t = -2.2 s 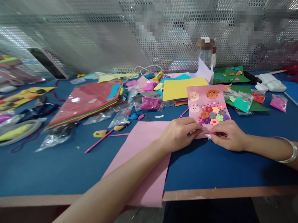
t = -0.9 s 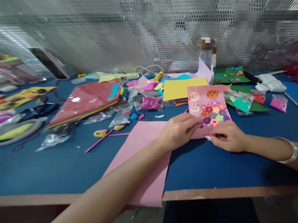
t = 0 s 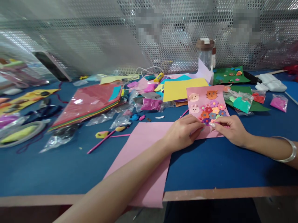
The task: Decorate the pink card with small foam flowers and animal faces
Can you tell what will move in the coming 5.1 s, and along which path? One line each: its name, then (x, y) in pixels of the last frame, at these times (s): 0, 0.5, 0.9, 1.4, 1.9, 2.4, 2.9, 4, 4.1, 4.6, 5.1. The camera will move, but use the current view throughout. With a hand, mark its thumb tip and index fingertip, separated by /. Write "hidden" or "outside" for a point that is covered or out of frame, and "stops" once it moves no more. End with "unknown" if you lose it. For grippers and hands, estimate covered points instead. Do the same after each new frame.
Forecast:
left hand: (202, 129)/(206, 128) (205, 129)/(204, 130) (202, 131)/(205, 129) (195, 140)/(204, 133) (196, 141)/(204, 133) (196, 140)/(203, 134) (207, 138)/(208, 129) (198, 124)/(203, 122) (200, 126)/(201, 125) (198, 121)/(199, 121) (199, 123)/(200, 123)
right hand: (212, 125)/(215, 133) (212, 126)/(216, 134) (212, 126)/(216, 134) (211, 126)/(215, 135) (212, 127)/(216, 135) (211, 127)/(215, 135) (209, 129)/(213, 137) (211, 125)/(212, 132) (213, 126)/(212, 132) (211, 135)/(218, 141) (209, 138)/(212, 142)

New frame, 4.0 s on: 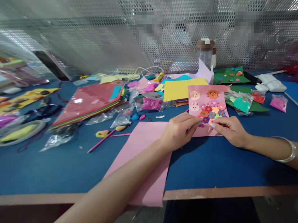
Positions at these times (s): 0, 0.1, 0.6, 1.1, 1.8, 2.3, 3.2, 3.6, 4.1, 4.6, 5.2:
magenta clay lump: hidden hidden hidden (213, 135) hidden hidden (223, 129) (224, 129) (223, 129) hidden hidden
left hand: (199, 123)/(203, 121) (201, 125)/(201, 124) (198, 121)/(199, 120) (199, 123)/(200, 123) (202, 128)/(205, 126) (204, 129)/(206, 126) (205, 131)/(205, 129) (203, 131)/(205, 130) (201, 130)/(204, 128) (201, 129)/(196, 135) (202, 131)/(200, 133)
right hand: (212, 125)/(212, 132) (213, 126)/(212, 132) (211, 134)/(218, 141) (209, 138)/(212, 142) (210, 127)/(205, 128) (209, 126)/(206, 132) (208, 129)/(204, 134) (209, 130)/(205, 133) stops

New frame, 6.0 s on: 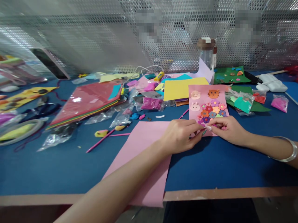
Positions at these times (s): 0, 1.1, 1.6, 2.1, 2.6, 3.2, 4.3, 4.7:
right hand: (209, 128)/(206, 130) (208, 129)/(205, 131) (209, 129)/(205, 130) (209, 128)/(206, 130) (209, 129)/(205, 130) (210, 126)/(204, 128) (206, 132)/(208, 134) (206, 134)/(209, 135)

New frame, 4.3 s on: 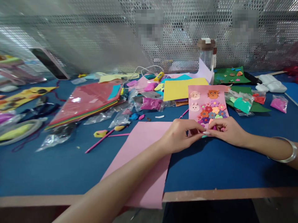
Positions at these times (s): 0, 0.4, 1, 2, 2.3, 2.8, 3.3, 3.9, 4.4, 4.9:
left hand: (204, 134)/(206, 133) (203, 136)/(207, 131) (203, 132)/(206, 130) (201, 126)/(197, 131) (203, 129)/(193, 136) (200, 124)/(195, 133) (201, 128)/(201, 128) (199, 123)/(201, 122) (195, 121)/(203, 115) (194, 122)/(201, 118)

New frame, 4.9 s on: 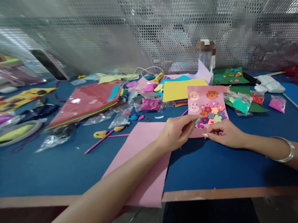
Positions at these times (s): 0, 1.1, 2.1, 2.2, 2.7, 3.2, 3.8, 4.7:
left hand: (193, 123)/(200, 119) (196, 127)/(202, 124) (194, 129)/(202, 126) (194, 129)/(202, 126) (194, 129)/(203, 126) (191, 122)/(198, 115) (193, 120)/(198, 119) (198, 124)/(199, 125)
right hand: (207, 135)/(207, 140) (206, 136)/(206, 140) (207, 136)/(206, 140) (207, 136)/(206, 140) (206, 141)/(209, 144) (208, 139)/(209, 142) (207, 139)/(209, 142) (210, 123)/(212, 131)

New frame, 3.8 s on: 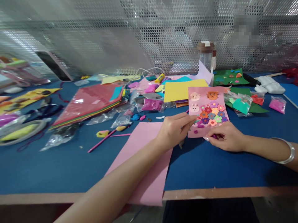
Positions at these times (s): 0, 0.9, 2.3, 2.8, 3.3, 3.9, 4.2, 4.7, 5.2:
small magenta flower piece: (196, 132) (196, 132) (196, 132) (196, 132) (196, 132) (197, 131) (197, 130) (199, 125) hidden
left hand: (193, 121)/(198, 119) (198, 124)/(199, 125) (196, 124)/(200, 124) (198, 136)/(206, 137) (192, 122)/(195, 121) (195, 132)/(196, 132) (195, 131)/(196, 133) (196, 125)/(197, 124) (199, 127)/(205, 123)
right hand: (207, 139)/(209, 142) (210, 124)/(212, 131) (209, 125)/(206, 127) (211, 126)/(207, 128) (209, 126)/(207, 130) (210, 128)/(206, 130) (209, 128)/(206, 131) (209, 127)/(204, 129) (205, 131)/(206, 132)

